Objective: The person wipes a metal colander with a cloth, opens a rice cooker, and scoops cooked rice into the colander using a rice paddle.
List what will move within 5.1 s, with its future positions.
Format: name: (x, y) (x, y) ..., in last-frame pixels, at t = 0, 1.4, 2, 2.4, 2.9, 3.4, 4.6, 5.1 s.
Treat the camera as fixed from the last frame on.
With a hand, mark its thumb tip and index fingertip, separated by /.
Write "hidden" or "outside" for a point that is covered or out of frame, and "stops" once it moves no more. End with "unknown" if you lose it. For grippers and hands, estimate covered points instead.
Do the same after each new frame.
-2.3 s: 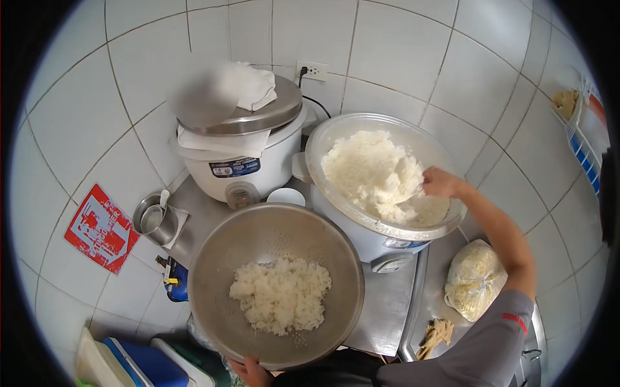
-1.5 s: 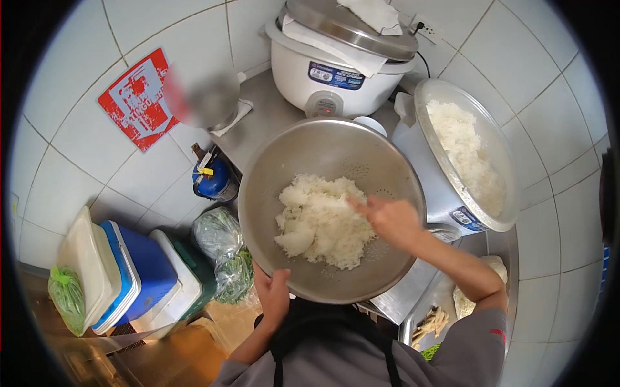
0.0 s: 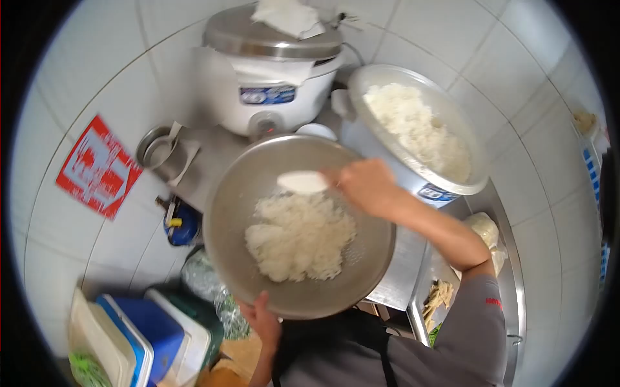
white rice paddle: (308, 182) (422, 123) (416, 131) (427, 150) (439, 117) (308, 217) (392, 97) (442, 153)
left hand: (262, 296)/(240, 281) (257, 294)/(233, 281) (251, 297)/(227, 283) (249, 297)/(229, 286) (256, 292)/(236, 273) (259, 292)/(241, 272) (255, 298)/(234, 286) (289, 308)/(264, 298)
right hand: (344, 181)/(333, 173) (433, 117)/(426, 118) (421, 137)/(418, 136) (434, 152)/(427, 153) (451, 126)/(444, 125) (343, 221)/(326, 210) (413, 95)/(406, 90) (463, 174)/(458, 155)

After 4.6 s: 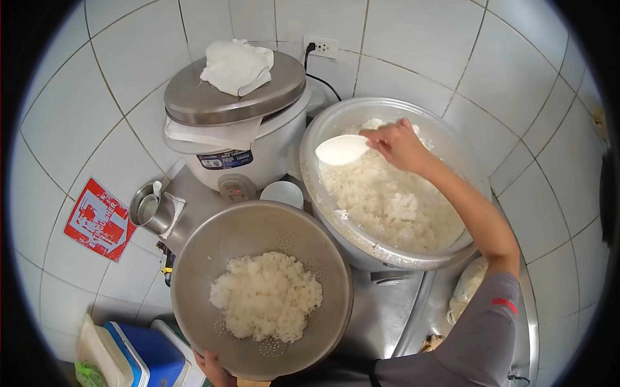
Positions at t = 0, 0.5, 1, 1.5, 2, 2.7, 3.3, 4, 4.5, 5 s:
metal colander: (262, 289) (262, 294) (279, 310) (278, 311) (278, 313) (257, 324) (245, 329) (238, 327) (247, 323) (272, 314)
white rice paddle: (349, 149) (396, 231) (432, 185) (413, 207) (406, 214) (280, 294) (256, 328) (303, 307) (299, 306) (386, 161)
left hand: (211, 352)/(199, 338) (238, 366)/(220, 353) (242, 376)/(224, 363) (241, 377)/(228, 364) (242, 379)/(227, 363) (227, 372)/(215, 354) (224, 370)/(212, 350) (219, 365)/(210, 346) (218, 362)/(209, 342) (207, 352)/(198, 333)
right hand: (376, 142)/(368, 136) (428, 256)/(419, 233) (448, 185)/(435, 178) (414, 213)/(409, 208) (409, 218)/(407, 212) (329, 308)/(295, 290) (293, 336)/(268, 321) (319, 322)/(304, 308) (321, 315)/(317, 304) (419, 177)/(410, 167)

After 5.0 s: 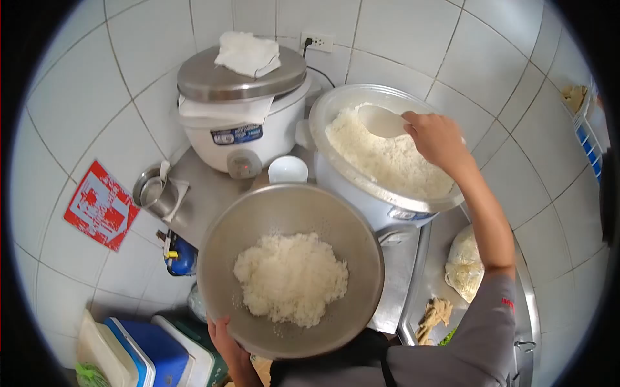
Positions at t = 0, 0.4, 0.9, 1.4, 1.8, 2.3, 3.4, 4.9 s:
metal colander: (291, 271) (287, 270) (286, 272) (291, 270) (291, 271) (290, 271) (268, 278) (285, 267)
white rice paddle: (386, 122) (362, 109) (361, 161) (408, 174) (418, 188) (422, 189) (274, 257) (382, 93)
left hand: (227, 319)/(215, 301) (223, 320)/(212, 314) (226, 319)/(216, 310) (229, 327)/(215, 309) (237, 330)/(221, 313) (239, 334)/(222, 318) (240, 333)/(224, 315) (233, 328)/(216, 312)
right hand: (412, 132)/(404, 126) (373, 108)/(368, 105) (373, 163)/(366, 159) (416, 180)/(410, 176) (424, 195)/(420, 189) (428, 198)/(422, 195) (308, 260)/(289, 248) (395, 93)/(387, 88)

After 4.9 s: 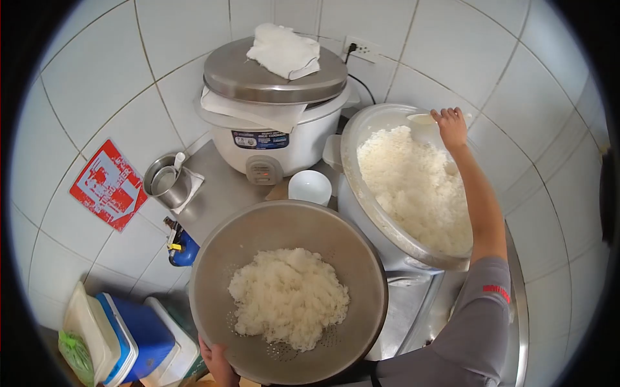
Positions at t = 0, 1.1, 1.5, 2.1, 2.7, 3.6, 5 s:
white rice paddle: (426, 119) (451, 134) (453, 167) (446, 176) (409, 166) (435, 223) (440, 159)
right hand: (440, 122)/(432, 115) (459, 136)/(453, 132) (458, 161)/(455, 160) (450, 182)/(446, 176) (433, 187)/(425, 184) (439, 234)/(434, 229) (453, 164)/(445, 155)

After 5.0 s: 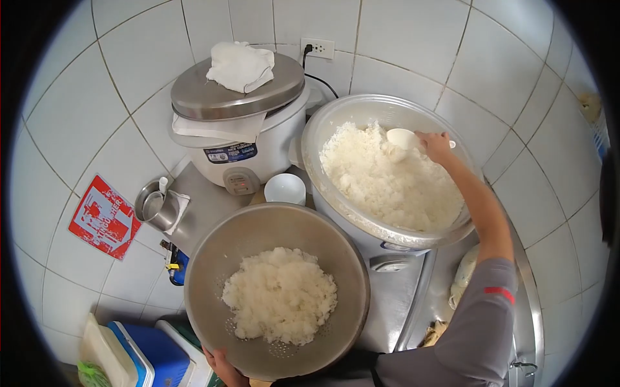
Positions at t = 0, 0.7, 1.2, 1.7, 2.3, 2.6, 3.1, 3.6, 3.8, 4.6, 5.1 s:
white rice paddle: (407, 139) (367, 197) (361, 196) (453, 151) (458, 167) (454, 174) (405, 166) (420, 133) (401, 160) (355, 135) (349, 148)
right hand: (421, 142)/(411, 135) (380, 202)/(370, 195) (386, 195)/(369, 186) (460, 150)/(459, 150) (470, 164)/(469, 158) (465, 174)/(462, 169) (423, 164)/(419, 165) (430, 145)/(427, 146) (415, 156)/(412, 157) (359, 132)/(361, 130) (354, 147)/(355, 146)

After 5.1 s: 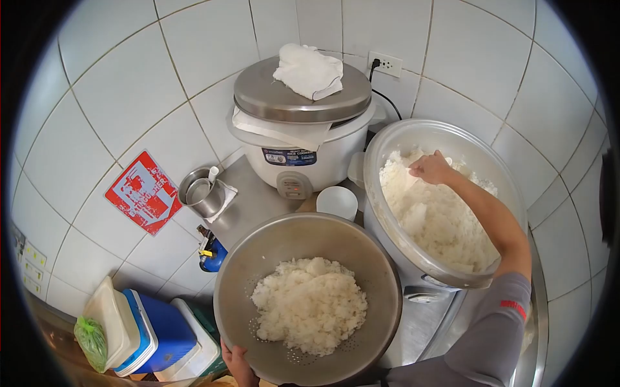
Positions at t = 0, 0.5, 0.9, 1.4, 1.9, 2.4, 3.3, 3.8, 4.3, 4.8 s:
metal colander: (308, 300) (308, 300) (307, 301) (307, 299) (307, 301) (307, 300) (288, 308) stops
white rice paddle: (408, 172) (399, 180) (418, 181) (401, 193) (403, 212) (426, 232) (320, 326) (319, 335) (328, 332) (313, 339)
right hand: (413, 172)/(413, 172) (420, 180)/(409, 179) (434, 178)/(424, 176) (410, 186)/(420, 190) (407, 205)/(417, 207) (427, 220)/(430, 226) (365, 334)/(346, 317) (339, 329)/(344, 322) (362, 330)/(350, 320) (343, 342)/(323, 333)

